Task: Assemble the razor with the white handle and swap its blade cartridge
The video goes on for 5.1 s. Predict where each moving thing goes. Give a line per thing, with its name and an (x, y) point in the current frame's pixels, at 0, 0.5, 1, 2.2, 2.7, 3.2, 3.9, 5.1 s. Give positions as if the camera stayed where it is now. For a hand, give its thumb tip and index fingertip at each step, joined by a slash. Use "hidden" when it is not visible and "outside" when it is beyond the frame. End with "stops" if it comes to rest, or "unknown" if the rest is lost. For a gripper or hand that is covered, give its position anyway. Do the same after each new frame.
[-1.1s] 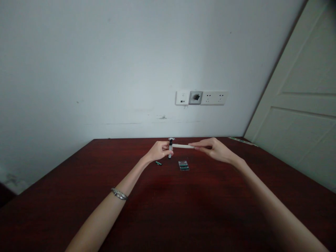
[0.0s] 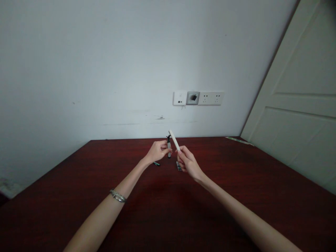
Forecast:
white toothbrush: (177, 146) (175, 150) (178, 148) (176, 151) (177, 149) (189, 137) (186, 138) (185, 139)
right hand: (177, 151)/(178, 154) (175, 156)/(175, 160) (178, 154)/(177, 157) (175, 158)/(174, 160) (178, 155)/(175, 157) (190, 139)/(193, 147) (186, 140)/(181, 137) (185, 140)/(180, 139)

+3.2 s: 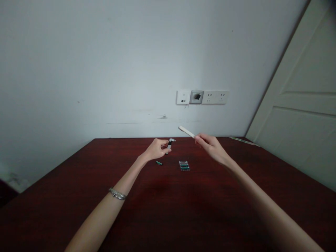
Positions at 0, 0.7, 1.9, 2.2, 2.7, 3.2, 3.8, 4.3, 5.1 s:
white toothbrush: (193, 136) (190, 137) (189, 137) (193, 135) (194, 136) (186, 143) (188, 141) (195, 137) (189, 144)
right hand: (195, 138)/(197, 146) (191, 139)/(185, 135) (190, 139)/(184, 137) (193, 138)/(187, 136) (194, 137)/(189, 136) (184, 143)/(183, 143) (186, 141)/(185, 142) (192, 138)/(192, 139) (185, 144)/(181, 145)

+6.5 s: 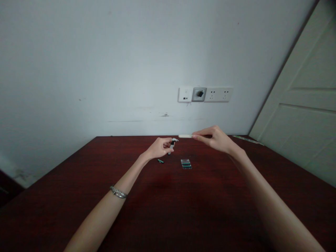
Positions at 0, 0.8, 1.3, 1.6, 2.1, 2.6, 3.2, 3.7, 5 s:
right hand: (193, 137)/(191, 140) (192, 140)/(195, 148) (187, 138)/(186, 140) (190, 138)/(188, 139) (189, 140)/(189, 142) (194, 136)/(193, 140) (188, 140)/(186, 143) (188, 138)/(186, 140) (193, 141)/(194, 147)

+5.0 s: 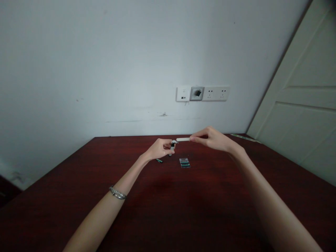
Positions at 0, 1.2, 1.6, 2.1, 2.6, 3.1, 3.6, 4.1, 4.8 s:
razor handle, white and black: (172, 148) (171, 145) (171, 145) (171, 145) (171, 145) (170, 144) (168, 141) (168, 142) (170, 143)
white toothbrush: (195, 139) (192, 138) (191, 140) (190, 141) (185, 142) (187, 139) (192, 137) (194, 137) (190, 137)
left hand: (175, 153)/(173, 151) (175, 151)/(173, 147) (175, 151)/(173, 147) (174, 151)/(174, 146) (174, 149)/(173, 146) (172, 148)/(172, 146) (168, 146)/(168, 146) (170, 147)/(170, 145) (173, 147)/(173, 143)
right hand: (191, 140)/(192, 146) (188, 139)/(185, 140) (187, 141)/(185, 143) (185, 142)/(183, 144) (181, 143)/(179, 145) (183, 140)/(182, 145) (188, 136)/(189, 143) (190, 136)/(190, 141) (187, 136)/(185, 138)

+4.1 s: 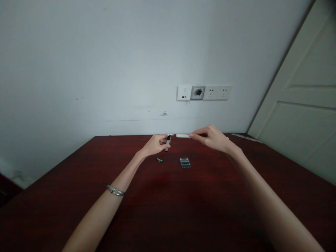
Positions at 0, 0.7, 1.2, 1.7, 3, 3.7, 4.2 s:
white toothbrush: (195, 137) (190, 137) (187, 139) (194, 135) (193, 135) (189, 138) (193, 135)
left hand: (170, 147)/(170, 144) (173, 146)/(173, 142) (173, 146)/(173, 143) (171, 147)/(171, 144) (171, 148)/(170, 147) (176, 150)/(174, 145) (177, 151)/(175, 146)
right hand: (190, 136)/(191, 141) (187, 136)/(185, 137) (183, 138)/(181, 139) (190, 134)/(188, 139) (189, 135)/(189, 141) (186, 138)/(183, 139) (190, 136)/(188, 137)

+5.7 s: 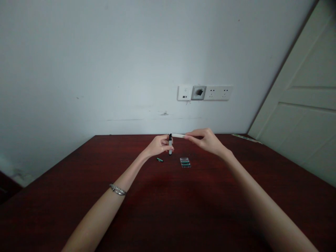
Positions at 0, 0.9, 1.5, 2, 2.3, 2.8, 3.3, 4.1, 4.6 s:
white toothbrush: (190, 137) (185, 142) (186, 140) (189, 140) (193, 138) (192, 135) (194, 135) (183, 148) (181, 149)
right hand: (186, 137)/(183, 138) (180, 141)/(178, 142) (182, 141)/(180, 143) (185, 138)/(188, 146) (189, 137)/(191, 144) (188, 136)/(187, 137) (190, 134)/(189, 137) (179, 139)/(178, 145) (177, 140)/(176, 146)

